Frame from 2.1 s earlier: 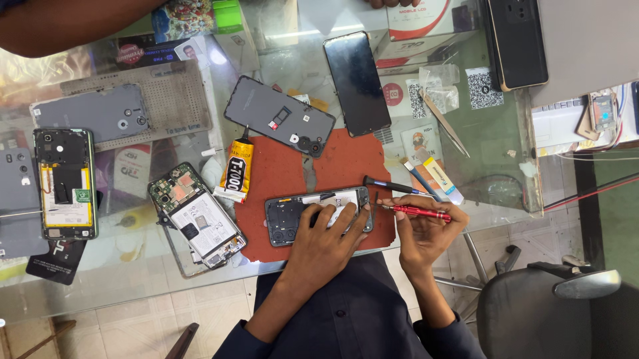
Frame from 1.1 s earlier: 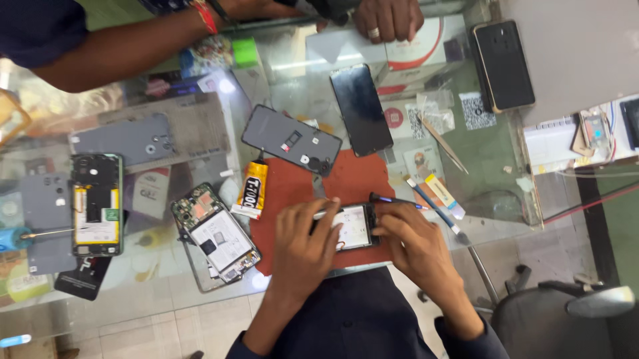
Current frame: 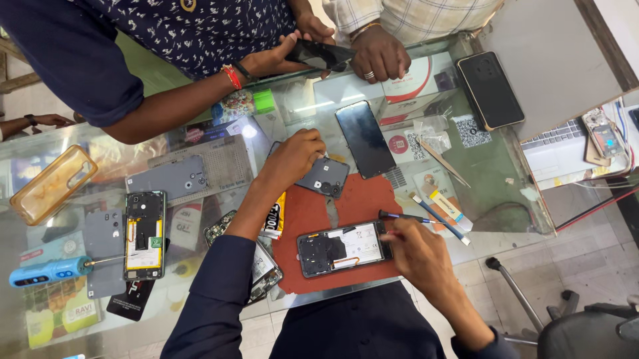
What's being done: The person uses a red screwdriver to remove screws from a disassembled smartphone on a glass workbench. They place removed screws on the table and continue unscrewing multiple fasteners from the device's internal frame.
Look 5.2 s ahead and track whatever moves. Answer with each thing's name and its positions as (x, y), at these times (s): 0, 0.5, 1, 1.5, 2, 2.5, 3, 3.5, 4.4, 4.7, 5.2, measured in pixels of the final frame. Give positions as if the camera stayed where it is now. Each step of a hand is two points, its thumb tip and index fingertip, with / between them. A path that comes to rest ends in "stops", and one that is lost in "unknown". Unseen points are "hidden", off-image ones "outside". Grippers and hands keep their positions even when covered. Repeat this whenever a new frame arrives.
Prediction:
red precision screwdriver: hidden hidden hidden (406, 241) (420, 258) (418, 266) (424, 263) (418, 241) (409, 240) (427, 236) (430, 235)
left hand: (320, 156)/(323, 154) (316, 170)/(312, 165) (351, 271)/(342, 258) (362, 276)/(349, 267) (359, 269)/(344, 258) (363, 273)/(347, 261) (374, 267)/(358, 257) (378, 232)/(390, 222) (374, 234)/(385, 229) (375, 233)/(381, 219) (383, 245)/(377, 232)
right hand: (388, 238)/(389, 225) (394, 240)/(396, 225) (395, 240)/(396, 229) (395, 241)/(396, 231) (407, 258)/(438, 244) (406, 269)/(438, 252) (412, 264)/(444, 250) (412, 241)/(431, 229) (404, 241)/(420, 227) (418, 236)/(445, 223) (419, 237)/(445, 222)

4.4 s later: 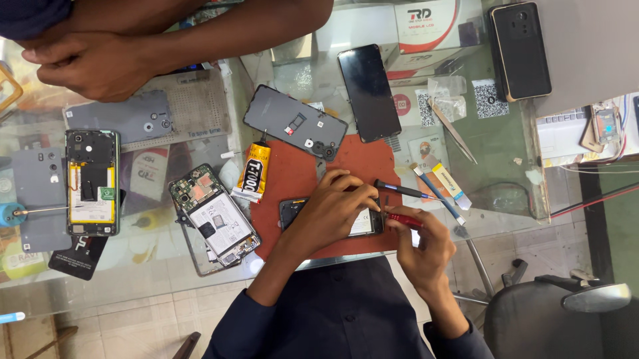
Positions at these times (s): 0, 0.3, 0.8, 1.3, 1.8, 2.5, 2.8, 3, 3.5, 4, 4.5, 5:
red precision screwdriver: (401, 218) (421, 214) (424, 214) (423, 216) (430, 225) (420, 229) (436, 226) (437, 226) (437, 226) (423, 229) (406, 224) (417, 211)
left hand: (363, 206)/(375, 202) (364, 207)/(373, 191) (371, 220)/(366, 205) (379, 222)/(375, 214) (380, 225)/(378, 218) (376, 227)/(374, 221) (381, 230)/(376, 224) (382, 232)/(376, 226) (382, 231)/(376, 227) (378, 231)/(377, 225) (365, 217)/(374, 212) (357, 221)/(360, 208)
right hand: (395, 218)/(417, 206) (410, 213)/(443, 203) (411, 214)/(443, 202) (411, 216)/(445, 205) (418, 223)/(453, 213) (411, 227)/(437, 217) (421, 224)/(460, 212) (421, 224)/(460, 210) (421, 225)/(460, 210) (411, 228)/(441, 216) (400, 222)/(425, 215) (403, 212)/(436, 198)

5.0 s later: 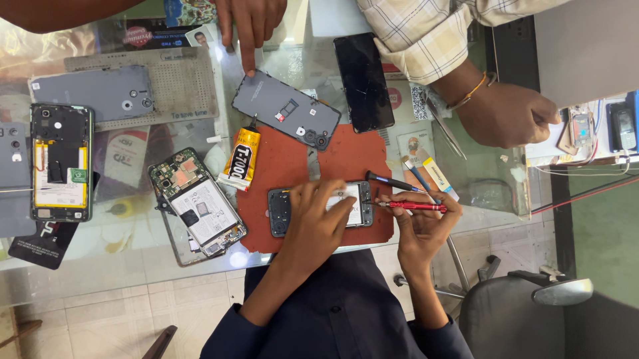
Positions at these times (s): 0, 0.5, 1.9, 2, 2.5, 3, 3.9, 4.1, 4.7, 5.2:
red precision screwdriver: (409, 204) (409, 204) hidden hidden (375, 208) (378, 206) (375, 213) (376, 210) (388, 251) (389, 260)
left hand: (350, 213)/(354, 199) (354, 232)/(362, 216) (291, 151)/(289, 135) (296, 131)/(296, 117) (304, 96)/(311, 96) (297, 89)/(301, 83) (310, 243)/(313, 230) (314, 244)/(318, 228) (318, 243)/(320, 239) (319, 243)/(321, 239)
right hand: (396, 204)/(429, 192) (395, 204)/(428, 192) (372, 219)/(369, 209) (370, 215)/(374, 203) (363, 215)/(375, 200) (368, 208)/(380, 196) (371, 211)/(370, 199) (367, 210)/(373, 196) (378, 252)/(417, 241) (379, 262)/(418, 252)

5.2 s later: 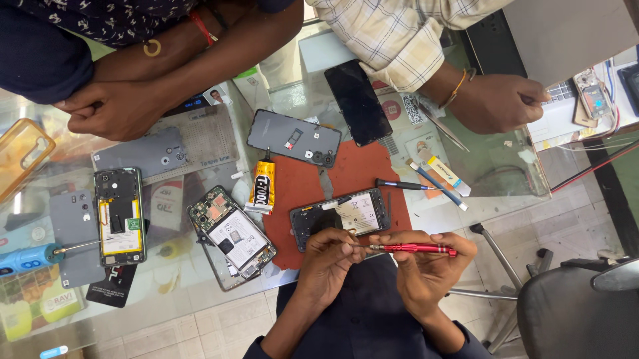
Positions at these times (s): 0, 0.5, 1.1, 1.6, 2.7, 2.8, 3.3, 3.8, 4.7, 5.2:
red precision screwdriver: (409, 247) (418, 246) (422, 203) (409, 198) (390, 193) (391, 193) (394, 193) (396, 193) (393, 197) (396, 199)
left hand: (347, 245)/(348, 241) (358, 242)/(361, 237) (382, 201)/(390, 196) (360, 194)/(385, 192) (308, 149)/(307, 136) (311, 143)/(307, 131) (323, 126)/(323, 120) (316, 126)/(319, 124) (294, 141)/(307, 118) (301, 142)/(308, 121)
right hand: (400, 250)/(435, 236) (412, 243)/(445, 242) (414, 201)/(442, 196) (405, 196)/(421, 188) (386, 199)/(391, 182) (388, 201)/(385, 184) (390, 199)/(391, 186) (384, 196)/(393, 186) (385, 198)/(393, 182) (385, 196)/(388, 186)

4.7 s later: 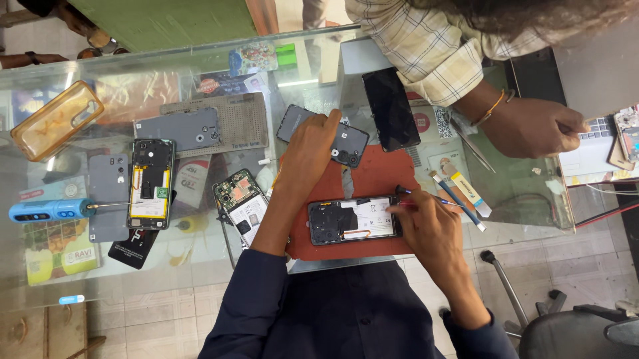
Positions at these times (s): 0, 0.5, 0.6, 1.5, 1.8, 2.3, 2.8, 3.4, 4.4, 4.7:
red precision screwdriver: (407, 206) (410, 208) (412, 208) (427, 235) (430, 238) (420, 240) (428, 235) (393, 237) (353, 218) (352, 219)
left hand: (319, 139)/(334, 119) (325, 140)/(335, 122) (328, 152)/(332, 137) (378, 231)/(374, 217) (386, 235)/(379, 224) (391, 236)/(388, 224) (384, 234)/(376, 221) (351, 246)/(343, 234) (320, 217)/(322, 197) (319, 215)/(323, 196)
right hand: (399, 207)/(409, 192) (399, 204)/(404, 195) (399, 206)/(407, 193) (416, 234)/(449, 221) (417, 238)/(452, 220) (412, 239)/(432, 224) (417, 236)/(446, 217) (384, 241)/(408, 217) (349, 217)/(359, 205) (349, 218)/(358, 205)

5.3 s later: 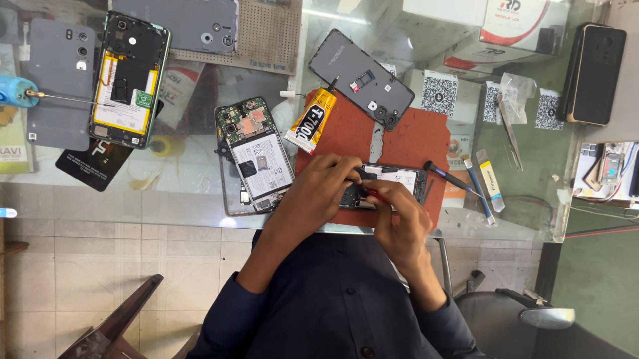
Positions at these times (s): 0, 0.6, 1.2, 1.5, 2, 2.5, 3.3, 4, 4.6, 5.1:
red precision screwdriver: (376, 195) (362, 182) (365, 186) (369, 181) (394, 133) (420, 82) (442, 110) (465, 196) (463, 194) (468, 202)
left hand: (349, 181)/(358, 160) (343, 209)/(349, 183) (347, 212)/(350, 184) (345, 212)/(348, 184) (342, 212)/(348, 188) (351, 210)/(349, 181) (353, 213)/(349, 186) (398, 216)/(405, 187) (397, 215)/(404, 187) (398, 216)/(410, 186)
right hand: (376, 192)/(385, 186) (370, 190)/(370, 187) (368, 189)/(366, 186) (365, 182)/(380, 174) (360, 186)/(363, 177) (413, 85)/(439, 69) (427, 113)/(466, 99) (454, 193)/(489, 190) (453, 191)/(486, 188) (457, 193)/(500, 196)

